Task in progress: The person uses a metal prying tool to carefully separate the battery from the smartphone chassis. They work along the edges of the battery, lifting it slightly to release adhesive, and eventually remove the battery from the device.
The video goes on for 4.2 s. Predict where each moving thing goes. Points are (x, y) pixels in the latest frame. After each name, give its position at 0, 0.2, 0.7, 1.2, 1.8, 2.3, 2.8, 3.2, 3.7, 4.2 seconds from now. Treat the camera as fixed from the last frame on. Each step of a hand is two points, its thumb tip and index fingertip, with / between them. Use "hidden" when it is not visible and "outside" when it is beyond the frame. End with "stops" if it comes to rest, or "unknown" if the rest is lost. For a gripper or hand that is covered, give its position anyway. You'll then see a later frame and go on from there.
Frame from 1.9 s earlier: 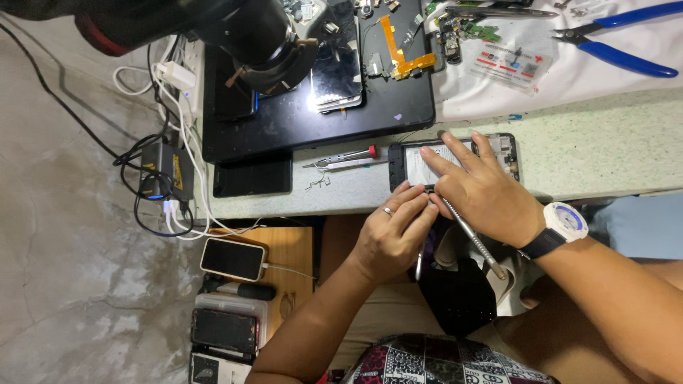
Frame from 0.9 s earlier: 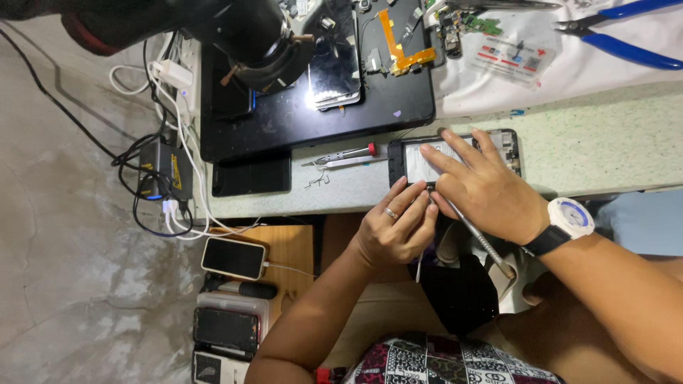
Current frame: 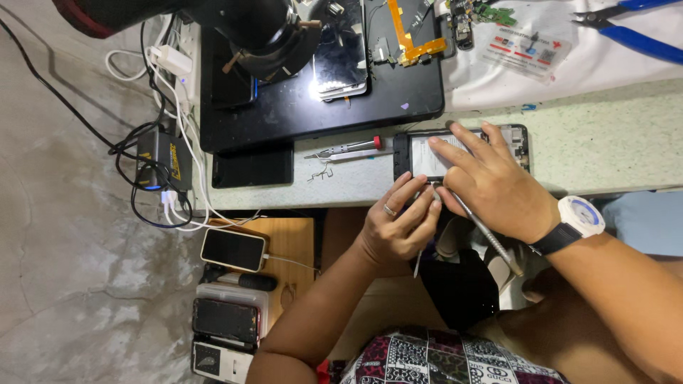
metal-handled brush: (488, 234) (489, 233) (489, 233) (502, 232) (508, 228) (510, 226) (509, 224) (511, 224) (509, 226) (517, 223)
thin metal prying tool: (420, 250) (421, 248) (423, 245) (418, 244) (433, 237) (442, 243) (436, 240) (436, 239) (438, 240) (437, 245)
left hand: (436, 208)/(436, 201) (437, 213)/(435, 204) (431, 209)/(438, 204) (426, 203)/(431, 196) (443, 202)/(446, 193) (450, 207)/(450, 193) (446, 199)/(443, 201) (446, 202)/(445, 200) (449, 208)/(457, 193) (453, 211)/(449, 206)
right hand: (442, 190)/(457, 181) (442, 190)/(457, 181) (443, 189)/(457, 180) (452, 187)/(467, 181) (458, 185)/(473, 176) (458, 184)/(475, 175) (460, 185)/(476, 176) (460, 187)/(475, 178) (461, 189)/(474, 178) (465, 184)/(477, 175)

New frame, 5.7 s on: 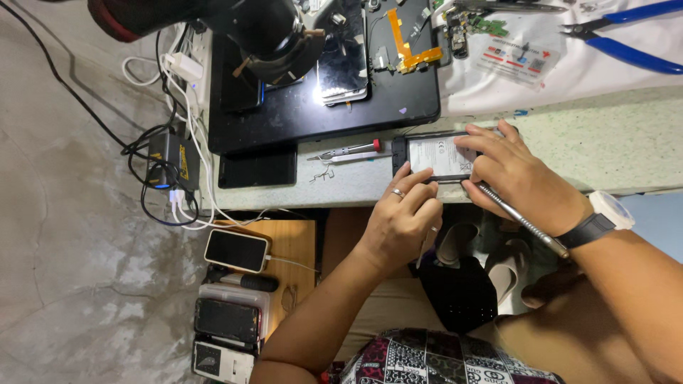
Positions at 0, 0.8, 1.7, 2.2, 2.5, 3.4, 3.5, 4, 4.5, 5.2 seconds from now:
metal-handled brush: (523, 221) (526, 221) (608, 106) (532, 0) (504, 18) (502, 41) stops
thin metal prying tool: (426, 240) (437, 242) (435, 244) (438, 241) (438, 242) (433, 241) (432, 241) (402, 245) (406, 238) (410, 237)
left hand: (436, 214)/(434, 209) (445, 206)/(438, 215) (443, 209)/(439, 209) (444, 205)/(437, 212) (445, 204)/(439, 212) (441, 210)/(439, 203) (441, 211)/(439, 203) (414, 219)/(416, 207) (418, 206)/(417, 198) (419, 199)/(418, 195)
right hand: (467, 186)/(481, 178) (471, 186)/(483, 178) (518, 107)/(539, 109) (534, 42)/(563, 44) (517, 52)/(553, 47) (465, 181)/(465, 145) (464, 180)/(461, 143) (463, 177)/(462, 146) (465, 177)/(462, 146) (462, 185)/(463, 145)

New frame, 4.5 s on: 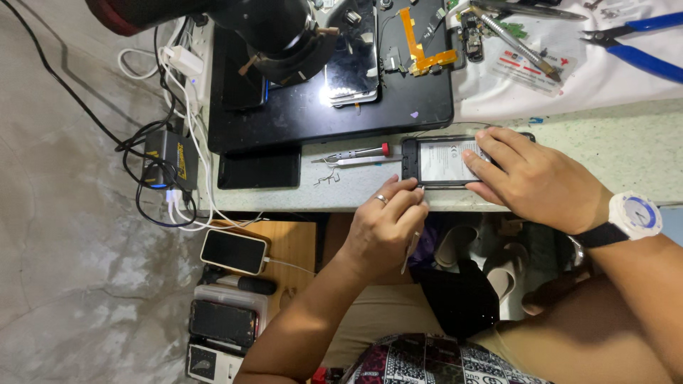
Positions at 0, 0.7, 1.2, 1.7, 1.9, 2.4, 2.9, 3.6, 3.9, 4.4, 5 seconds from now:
thin metal prying tool: (411, 245) (415, 245) (414, 237) (412, 231) (409, 248) (431, 243) (433, 258) (447, 252) (431, 250) (436, 243) (444, 243)
left hand: (423, 213)/(423, 205) (425, 206)/(424, 202) (425, 209)/(421, 208) (423, 207)/(421, 205) (422, 211)/(424, 205) (437, 218)/(439, 210) (445, 237)/(446, 234) (461, 216)/(465, 211) (444, 211)/(448, 207) (443, 210)/(446, 196) (448, 217)/(443, 215)

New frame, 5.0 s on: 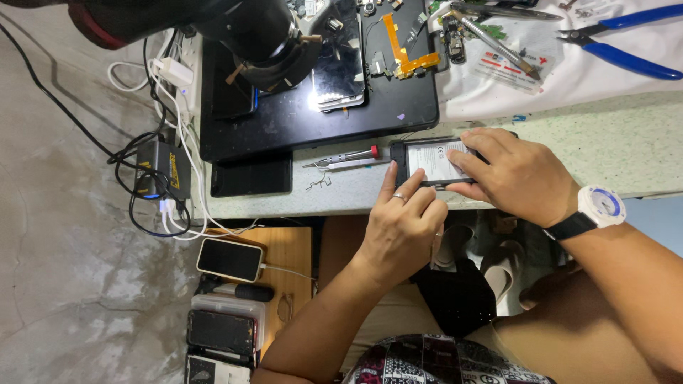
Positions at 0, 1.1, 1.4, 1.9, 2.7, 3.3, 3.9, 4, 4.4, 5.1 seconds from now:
thin metal prying tool: (435, 243) (435, 225) (412, 248) (413, 243) (421, 232) (412, 234) (454, 241) (456, 235) (463, 229) (408, 244)
left hand: (438, 217)/(433, 215) (437, 206)/(430, 205) (426, 217)/(427, 210) (419, 211)/(420, 203) (425, 205)/(419, 205) (421, 208)/(424, 201) (461, 207)/(465, 193) (464, 204)/(465, 196) (469, 204)/(465, 201) (420, 229)/(421, 219)
right hand: (455, 187)/(455, 154) (459, 185)/(454, 156) (456, 184)/(453, 156) (456, 187)/(453, 156) (455, 189)/(456, 153) (476, 182)/(460, 142) (473, 185)/(460, 147) (472, 184)/(459, 150) (473, 186)/(460, 154) (480, 183)/(459, 158)

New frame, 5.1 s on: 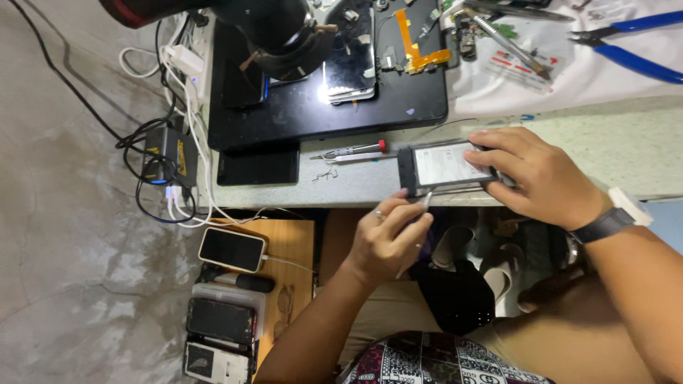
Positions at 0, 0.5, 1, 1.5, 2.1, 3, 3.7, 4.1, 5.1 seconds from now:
thin metal prying tool: (414, 239) (396, 244) (399, 242) (393, 248) (398, 238) (398, 229) (403, 254) (415, 243) (422, 248)
left hand: (427, 224)/(429, 215) (413, 224)/(414, 215) (417, 211)/(413, 213) (410, 233)/(408, 227) (413, 224)/(416, 213) (413, 210)/(413, 206) (417, 229)/(419, 222) (424, 229)/(429, 218) (433, 218)/(434, 207)
right hand: (490, 181)/(470, 155) (464, 197)/(456, 159) (457, 182)/(441, 157) (460, 182)/(444, 160) (466, 195)/(444, 164) (467, 197)/(442, 164) (462, 190)/(440, 165) (456, 190)/(439, 161) (453, 192)/(440, 156)

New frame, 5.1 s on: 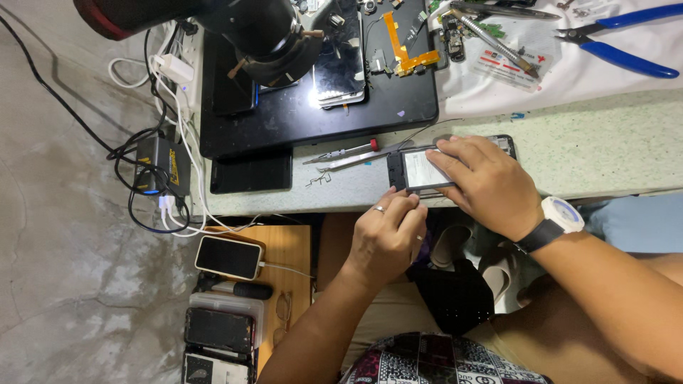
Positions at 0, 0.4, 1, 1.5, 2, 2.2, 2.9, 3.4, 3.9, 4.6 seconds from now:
thin metal prying tool: (413, 245) (417, 240) (424, 232) (421, 231) (414, 239) (428, 217) (407, 237) (373, 244) (309, 178) (312, 170)
left hand: (423, 215)/(423, 204) (422, 208)/(420, 213) (423, 209)/(421, 210) (421, 207)/(421, 206) (424, 215)/(423, 209) (431, 218)/(432, 209) (422, 210)/(424, 202) (394, 224)/(396, 220) (322, 174)/(330, 167) (322, 168)/(327, 155)
right hand: (443, 189)/(428, 153) (444, 185)/(427, 152) (442, 185)/(427, 152) (442, 185)/(428, 154) (448, 183)/(428, 151) (450, 183)/(428, 150) (465, 185)/(457, 128) (463, 186)/(450, 150) (470, 189)/(450, 155) (481, 186)/(463, 150)

